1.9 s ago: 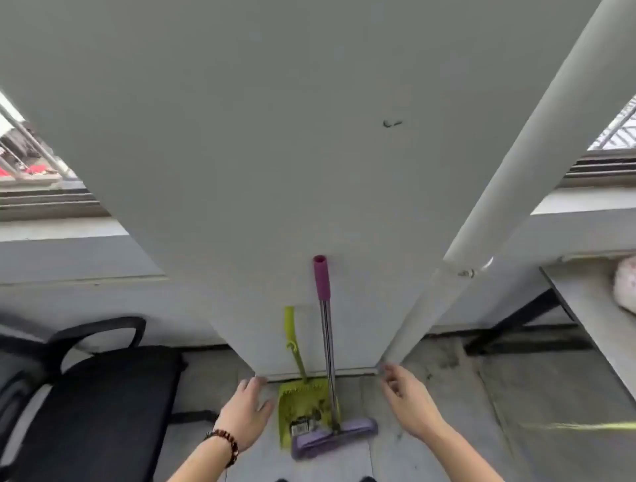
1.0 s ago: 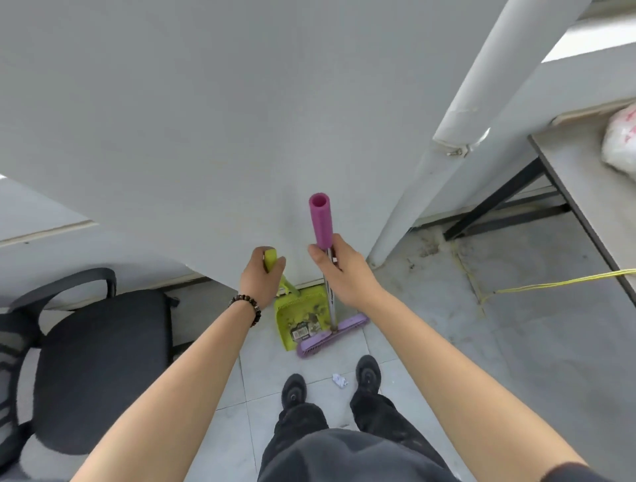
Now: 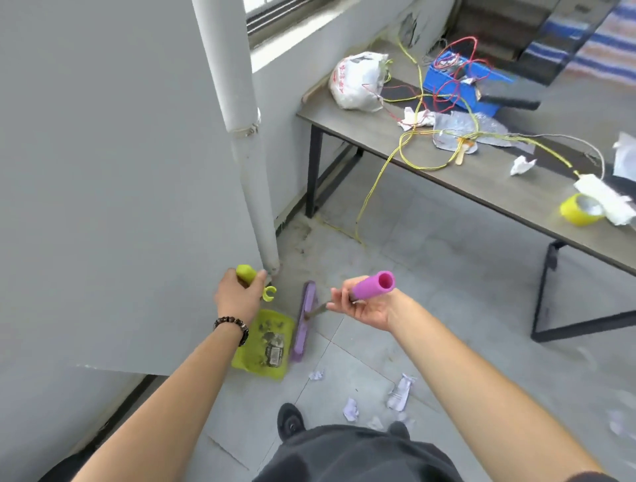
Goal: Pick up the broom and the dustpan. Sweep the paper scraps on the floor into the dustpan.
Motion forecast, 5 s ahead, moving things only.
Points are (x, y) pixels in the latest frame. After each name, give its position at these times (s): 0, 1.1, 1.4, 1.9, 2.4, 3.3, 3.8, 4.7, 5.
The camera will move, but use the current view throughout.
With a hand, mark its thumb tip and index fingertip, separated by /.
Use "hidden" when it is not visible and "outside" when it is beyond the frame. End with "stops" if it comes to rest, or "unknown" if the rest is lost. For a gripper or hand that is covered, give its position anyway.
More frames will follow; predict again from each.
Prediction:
purple broom with pink grip: (333, 303) (455, 362) (459, 389) (432, 380) (453, 451) outside outside outside outside
lime green dustpan: (265, 341) (413, 358) (401, 365) (375, 365) (368, 393) outside outside outside outside
small crumpled paper scrap: (351, 409) (351, 409) (351, 409) (351, 409) (351, 409) (351, 409) (351, 409) outside outside
crumpled white paper wad: hidden (439, 307) (423, 342) (398, 342) (360, 399) outside outside outside outside
left hand: (263, 270)/(252, 282) (381, 359)/(365, 362) (371, 363)/(365, 365) (341, 379)/(338, 387) (348, 381)/(344, 393) outside outside outside outside
right hand: (343, 295)/(339, 290) (483, 404)/(465, 392) (496, 429)/(480, 427) (450, 422)/(440, 419) outside outside outside outside outside

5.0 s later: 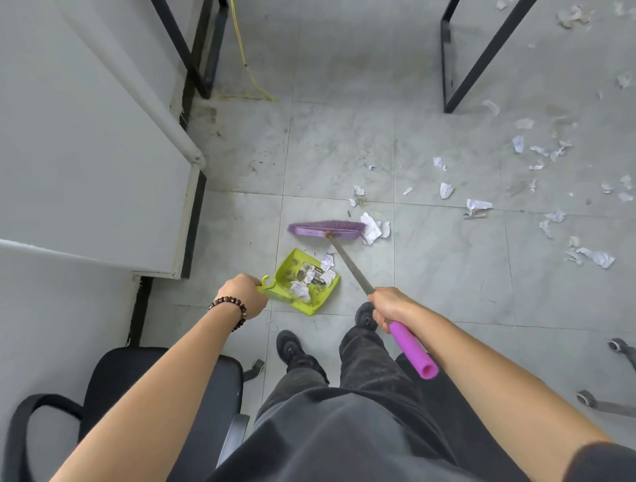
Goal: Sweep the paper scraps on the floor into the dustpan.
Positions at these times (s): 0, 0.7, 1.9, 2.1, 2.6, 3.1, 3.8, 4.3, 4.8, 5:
purple broom with pink grip: (362, 280) (393, 266) (401, 279) (379, 267) (371, 302) (388, 251) (450, 147) (446, 165) (406, 167) (381, 184)
lime green dustpan: (304, 281) (325, 271) (336, 285) (315, 294) (299, 301) (311, 280) (384, 160) (365, 159) (342, 164) (342, 164)
crumpled white paper wad: (299, 290) (317, 278) hidden hidden hidden hidden hidden hidden hidden hidden
large printed paper scrap: (370, 229) (367, 258) (335, 278) (314, 286) (295, 294) (305, 271) (383, 154) (363, 151) (342, 158) (342, 159)
left hand: (261, 294)/(264, 299) (290, 281)/(290, 277) (292, 294)/(295, 296) (272, 303)/(277, 307) (265, 312)/(271, 310) (283, 279)/(283, 279) (350, 172)/(351, 177) (337, 141)/(334, 146) (302, 153)/(306, 160) (305, 152)/(308, 159)
right hand: (376, 306)/(370, 311) (414, 279)/(407, 281) (420, 289)/(419, 298) (386, 285)/(389, 289) (385, 311)/(389, 319) (403, 269)/(403, 271) (452, 164)/(444, 168) (462, 178)/(462, 176) (396, 189)/(395, 187) (374, 202)/(374, 199)

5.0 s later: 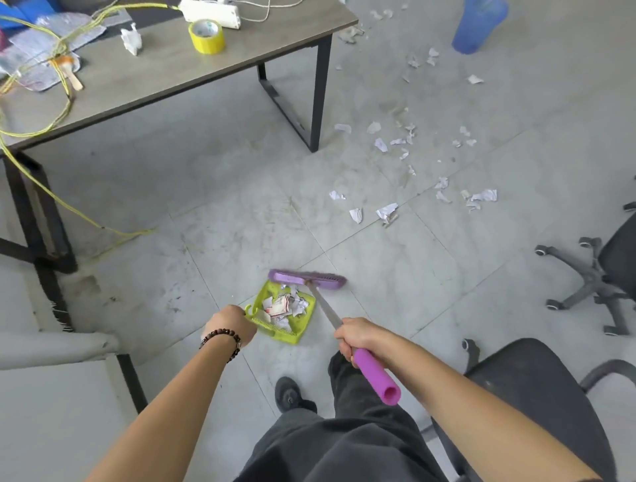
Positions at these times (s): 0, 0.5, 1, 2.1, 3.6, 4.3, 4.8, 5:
purple broom with pink grip: (335, 319) (361, 290) (433, 202) (414, 173) (433, 154) (558, 130) (542, 145) (535, 138)
lime green dustpan: (282, 310) (289, 306) (356, 209) (355, 161) (373, 137) (499, 117) (497, 111) (492, 103)
large printed paper scrap: (279, 306) (279, 301) (349, 202) hidden hidden hidden hidden hidden
long crumpled paper scrap: (484, 196) (484, 196) (484, 196) (484, 196) (484, 196) (559, 110) (545, 114) (529, 103)
left hand: (240, 328)/(246, 329) (251, 303)/(252, 311) (314, 223)/(315, 229) (342, 166)/(341, 168) (344, 136)/(346, 140) (458, 107)/(457, 114) (472, 104)/(469, 108) (476, 104)/(471, 108)
right hand: (341, 340)/(340, 339) (370, 302)/(379, 309) (425, 227)/(427, 229) (424, 187)/(431, 185) (432, 167)/(436, 172) (547, 139)/(542, 143) (537, 154)/(529, 157) (530, 151)/(534, 148)

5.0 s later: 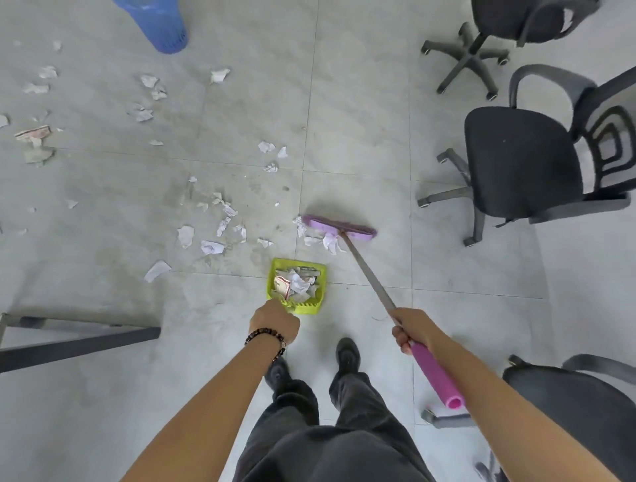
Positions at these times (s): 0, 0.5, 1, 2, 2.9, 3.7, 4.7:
purple broom with pink grip: (380, 290) (360, 283) (360, 337) (349, 298) (316, 345) (167, 309) (174, 294)
lime green dustpan: (296, 286) (273, 290) (286, 302) (259, 329) (254, 345) (150, 388) (127, 386)
long crumpled paper scrap: (331, 241) (309, 253) (289, 301) hidden hidden hidden hidden
flat white paper strip: (157, 270) (157, 270) (157, 270) (157, 270) (157, 270) (157, 270) (120, 310)
left hand: (283, 319)/(282, 317) (244, 323)/(248, 322) (253, 318)/(256, 309) (223, 371)/(234, 368) (221, 379)/(230, 374) (132, 454)/(143, 447) (111, 455)/(123, 442)
right hand: (390, 317)/(394, 322) (366, 306)/(363, 308) (372, 354)/(380, 365) (372, 308)/(380, 313) (338, 351)/(348, 358) (188, 325)/(195, 324) (203, 296)/(210, 307)

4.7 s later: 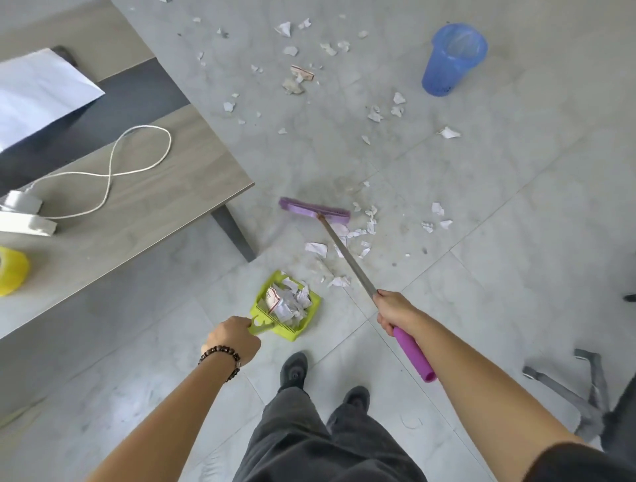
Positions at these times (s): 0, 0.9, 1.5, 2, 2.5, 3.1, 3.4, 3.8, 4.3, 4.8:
purple broom with pink grip: (361, 275) (454, 333) (429, 373) (440, 393) (377, 325) (401, 378) (418, 332) (456, 283) (476, 203) (459, 213)
lime green dustpan: (285, 305) (348, 346) (346, 342) (343, 353) (307, 355) (298, 352) (315, 308) (358, 262) (406, 225) (404, 216)
flat white paper strip: (316, 248) (358, 299) (358, 299) (319, 308) (319, 225) stops
left hand: (244, 340)/(253, 338) (293, 360)/(300, 363) (309, 366)/(310, 370) (315, 357)/(312, 366) (254, 382)/(253, 386) (264, 365)/(267, 369) (282, 333)/(285, 333) (317, 279)/(322, 282) (372, 248)/(376, 248) (366, 241)/(371, 243)
right hand: (381, 298)/(374, 308) (470, 387)/(458, 376) (436, 422)/(427, 417) (468, 419)/(480, 423) (395, 362)/(390, 360) (432, 404)/(435, 402) (440, 364)/(446, 364) (458, 319)/(456, 321) (482, 224)/(474, 228) (477, 238)/(466, 236)

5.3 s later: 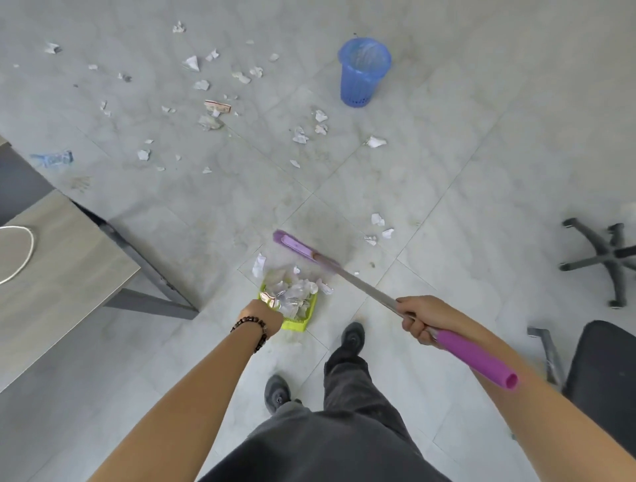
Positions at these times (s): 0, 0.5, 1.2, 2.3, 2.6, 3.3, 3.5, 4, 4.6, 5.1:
purple broom with pink grip: (376, 293) (350, 316) (336, 299) (351, 314) (338, 324) (325, 361) (344, 346) (344, 315) (294, 296) (283, 385)
lime green dustpan: (290, 302) (287, 323) (274, 340) (265, 333) (266, 330) (258, 344) (259, 343) (257, 325) (234, 373) (203, 463)
flat white paper strip: (258, 264) (258, 264) (248, 284) (214, 285) (214, 285) (214, 285) (214, 285) (214, 285) hidden hidden
left hand: (271, 315)/(269, 320) (256, 351)/(262, 347) (231, 378)/(239, 376) (224, 361)/(232, 352) (221, 354)/(229, 354) (225, 345)/(224, 352) (228, 348)/(227, 356) (213, 379)/(224, 375) outside/(213, 472) outside
right hand: (401, 311)/(395, 307) (360, 342)/(353, 344) (352, 320)/(354, 317) (372, 338)/(371, 338) (342, 355)/(335, 356) (339, 385)/(338, 379) (365, 361)/(362, 351) (364, 343)/(358, 338) (314, 310)/(312, 318) (307, 409)/(301, 424)

